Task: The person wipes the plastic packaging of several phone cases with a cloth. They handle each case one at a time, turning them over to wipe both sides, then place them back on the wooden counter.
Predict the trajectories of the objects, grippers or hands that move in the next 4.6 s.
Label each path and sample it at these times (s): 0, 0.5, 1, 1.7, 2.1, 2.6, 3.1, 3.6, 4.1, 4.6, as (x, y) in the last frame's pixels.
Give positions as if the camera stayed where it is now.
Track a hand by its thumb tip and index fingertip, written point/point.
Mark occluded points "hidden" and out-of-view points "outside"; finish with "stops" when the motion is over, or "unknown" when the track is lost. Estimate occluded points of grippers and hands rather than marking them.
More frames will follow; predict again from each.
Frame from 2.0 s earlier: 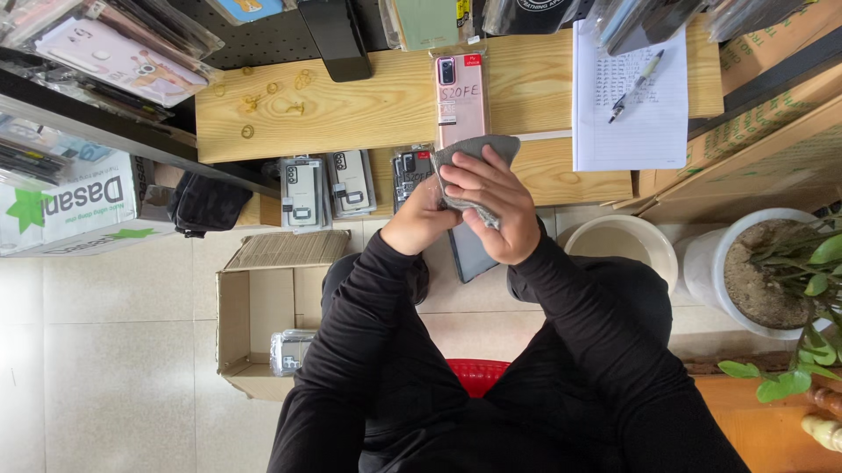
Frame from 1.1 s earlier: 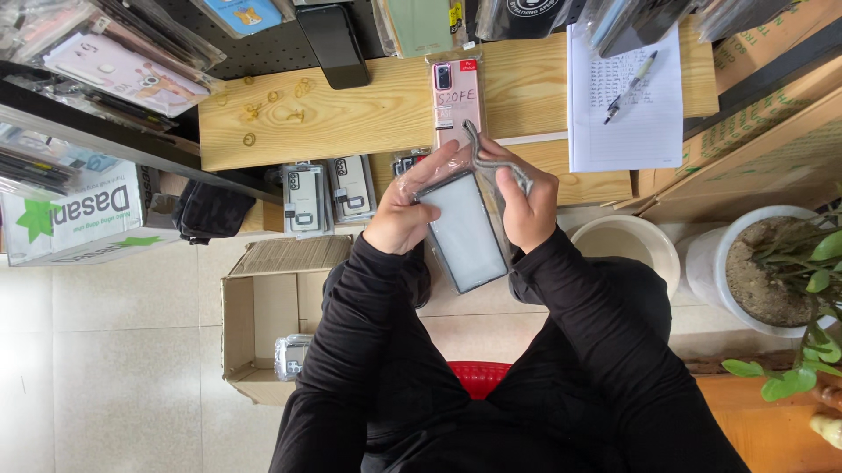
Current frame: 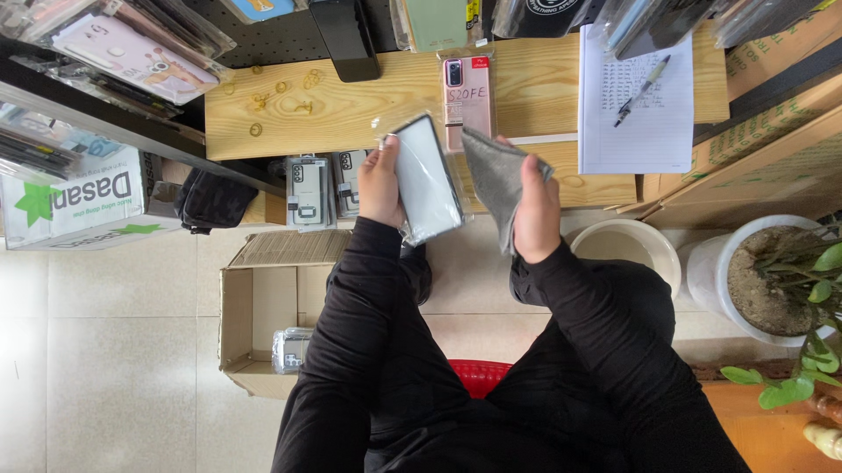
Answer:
gray cleaning cloth: (500, 177) (485, 207) (507, 181) (510, 153) (540, 148) (463, 184) (530, 135) (547, 142) (477, 204) (531, 171)
black phone case with pale inside, in plastic sleeve: (425, 179) (429, 152) (424, 127) (476, 155) (474, 154) (460, 126) (513, 195) (473, 161) (454, 129) (493, 154)
left hand: (396, 141)/(407, 151) (421, 151)/(418, 131) (435, 164)/(419, 144) (480, 190)/(480, 160) (460, 186)/(458, 149) (409, 161)/(452, 139) (521, 224)/(525, 181) (467, 199)/(466, 137) (451, 169)/(445, 130) (515, 207)/(492, 145)
right hand: (531, 154)/(500, 147) (473, 187)/(478, 176) (535, 159)/(531, 155) (509, 170)/(508, 127) (583, 135)/(583, 139) (437, 231)/(429, 180) (524, 153)/(525, 109) (588, 141)/(576, 132) (476, 223)/(461, 176) (555, 172)/(527, 128)

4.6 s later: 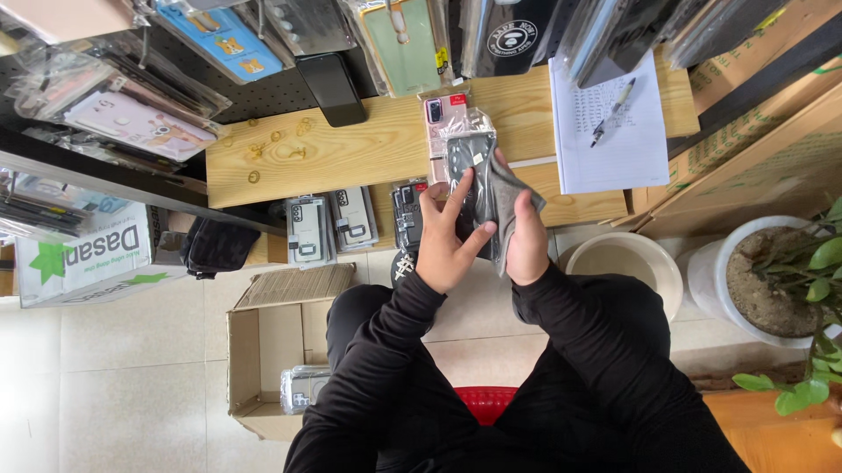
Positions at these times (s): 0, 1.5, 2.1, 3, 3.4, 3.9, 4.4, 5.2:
gray cleaning cloth: (507, 197) (437, 218) (540, 173) (506, 170) (461, 182) (458, 207) (510, 162) (542, 138)
black phone case with pale inside, in plastic sleeve: (471, 184) (396, 153) (442, 159) (433, 127) stops
smoky S20FE phone case with red label, in plastic sleeve: (408, 210) (408, 210) (408, 210) (408, 210) (408, 210) (408, 210) (408, 210) (382, 191)
left hand: (496, 232)/(468, 176) (395, 193)/(381, 157) (428, 178)/(406, 153) (460, 164)/(469, 144) (437, 170)/(430, 176) (438, 165)/(434, 174) (429, 244)/(408, 222) (460, 230)/(421, 212)
right hand: (528, 197)/(500, 158) (416, 263)/(403, 229) (579, 129)/(570, 143) (526, 155)/(512, 140) (487, 171)/(484, 170) (468, 191)/(455, 184) (539, 141)/(532, 134) (572, 120)/(565, 110)

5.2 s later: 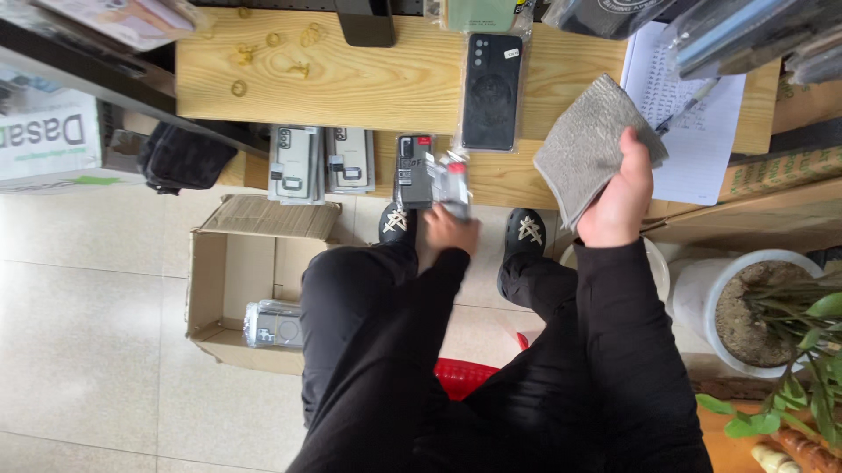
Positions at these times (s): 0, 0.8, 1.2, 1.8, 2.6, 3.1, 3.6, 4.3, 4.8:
gray cleaning cloth: (588, 148) (585, 185) (587, 159) (522, 179) (573, 173) (510, 191) (486, 242) (544, 191) (537, 210)
smoky S20FE phone case with red label, in plastic sleeve: (449, 184) (537, 195) (517, 177) (516, 174) (509, 182) (503, 174) (422, 139) (503, 170) (478, 150)
left hand: (472, 227)/(436, 204) (521, 229)/(493, 199) (511, 211)/(504, 159) (481, 191)/(504, 164) (501, 205)/(498, 150) (472, 191)/(482, 153) (408, 157)/(393, 120) (486, 186)/(476, 147) (482, 184)/(476, 158)
right hand: (625, 135)/(615, 123) (573, 175)/(558, 177) (612, 159)/(604, 144) (489, 230)/(491, 174) (571, 211)/(565, 137) (488, 245)/(482, 185) (504, 228)/(489, 199) (540, 181)/(518, 164) (546, 170)/(534, 156)

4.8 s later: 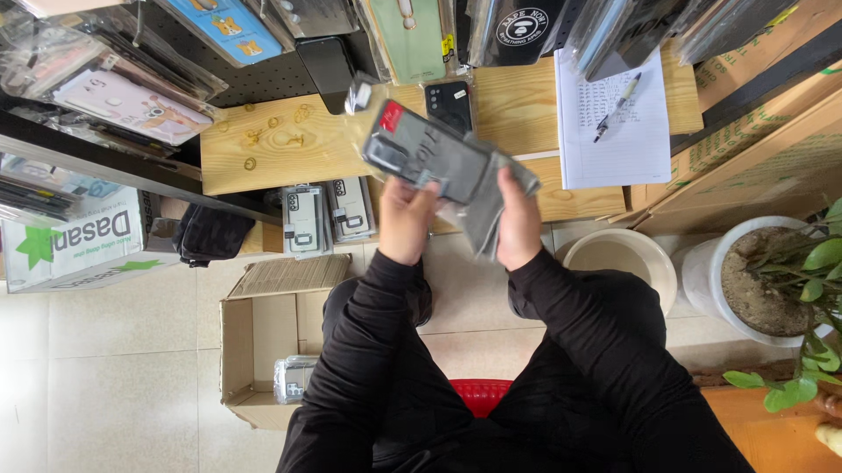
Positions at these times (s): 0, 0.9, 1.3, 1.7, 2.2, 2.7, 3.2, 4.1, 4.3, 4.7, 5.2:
gray cleaning cloth: (493, 204) (475, 219) (471, 212) (525, 166) (465, 219) (478, 190) (524, 167) (505, 157) (530, 147) (430, 234) (496, 183)
smoky S20FE phone case with red label, in plastic sleeve: (426, 152) (434, 159) (399, 152) (459, 169) (419, 158) (428, 165) (468, 199) (488, 221) (488, 214) (417, 170) (483, 199)
left hand: (438, 185)/(429, 161) (450, 195)/(451, 186) (422, 187)/(420, 177) (471, 206)/(471, 198) (438, 192)/(435, 181) (433, 192)/(438, 171) (454, 223)/(468, 206) (501, 227)/(509, 192) (493, 229)/(496, 183) (398, 185)/(428, 164) (483, 218)/(488, 182)
right hand: (495, 165)/(486, 152) (480, 191)/(472, 182) (477, 194)/(471, 188) (529, 157)/(526, 148) (467, 193)/(462, 188) (468, 204)/(467, 168) (540, 160)/(527, 146) (498, 178)/(501, 131) (532, 162)/(520, 121) (417, 274)/(412, 224) (495, 211)/(489, 160)

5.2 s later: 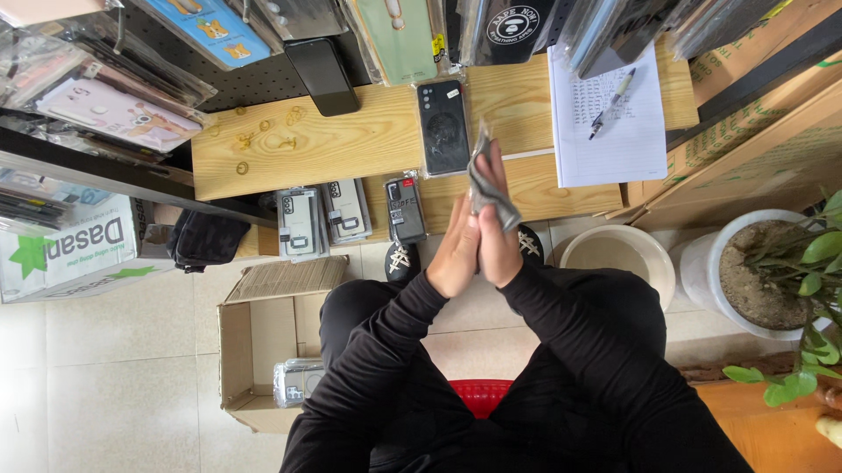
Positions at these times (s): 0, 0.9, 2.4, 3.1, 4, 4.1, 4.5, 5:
gray cleaning cloth: (489, 184) (428, 265) (429, 242) (493, 181) (505, 182) (504, 177) (467, 194) (471, 197)
smoky S20FE phone case with red label, in plastic sleeve: (476, 200) (396, 187) (412, 181) (479, 236) (443, 209) (443, 210) (451, 224) (453, 228)
left hand: (477, 220)/(482, 183) (371, 183)/(372, 143) (386, 182)/(417, 157) (482, 229)/(494, 191) (448, 208)/(441, 163) (451, 209)/(444, 167) (468, 226)/(469, 219) (464, 223)/(467, 213)
right hand: (489, 213)/(481, 161) (425, 295)/(409, 245) (407, 300)/(394, 246) (482, 209)/(485, 152) (533, 179)/(511, 162) (509, 191)/(490, 159) (461, 239)/(448, 195) (466, 234)/(450, 204)

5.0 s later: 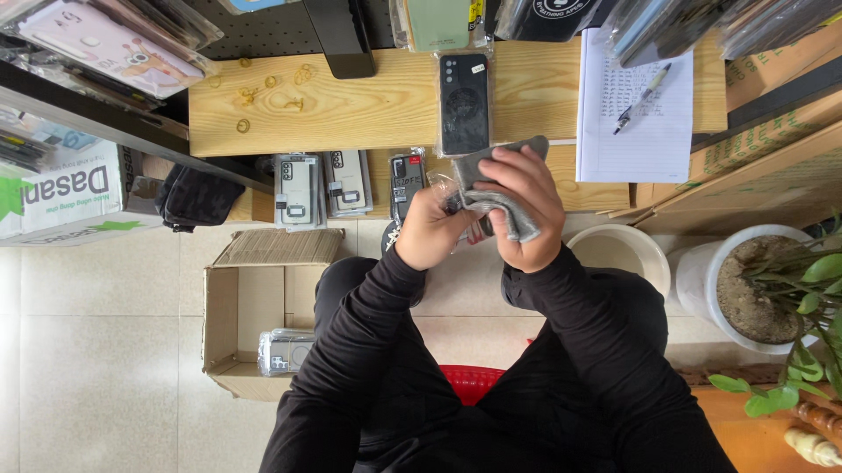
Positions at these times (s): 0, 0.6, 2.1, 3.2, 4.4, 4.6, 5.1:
gray cleaning cloth: (500, 184) (540, 175) (494, 171) (484, 186) (508, 166) (522, 166) (506, 156)
smoky S20FE phone case with red label, in plastic sleeve: (471, 214) (466, 209) (478, 243) (455, 249) (461, 239) (456, 225) (469, 236)
left hand: (483, 210)/(488, 200) (476, 203)/(479, 163) (488, 220)/(501, 176) (478, 222)/(494, 197) (475, 220)/(472, 151) (466, 203)/(458, 138) (479, 221)/(481, 155)
right hand: (493, 223)/(475, 188) (549, 164)/(535, 156) (490, 192)/(495, 148) (463, 234)/(443, 186) (510, 184)/(502, 153) (537, 180)/(528, 169) (500, 173)/(499, 138)

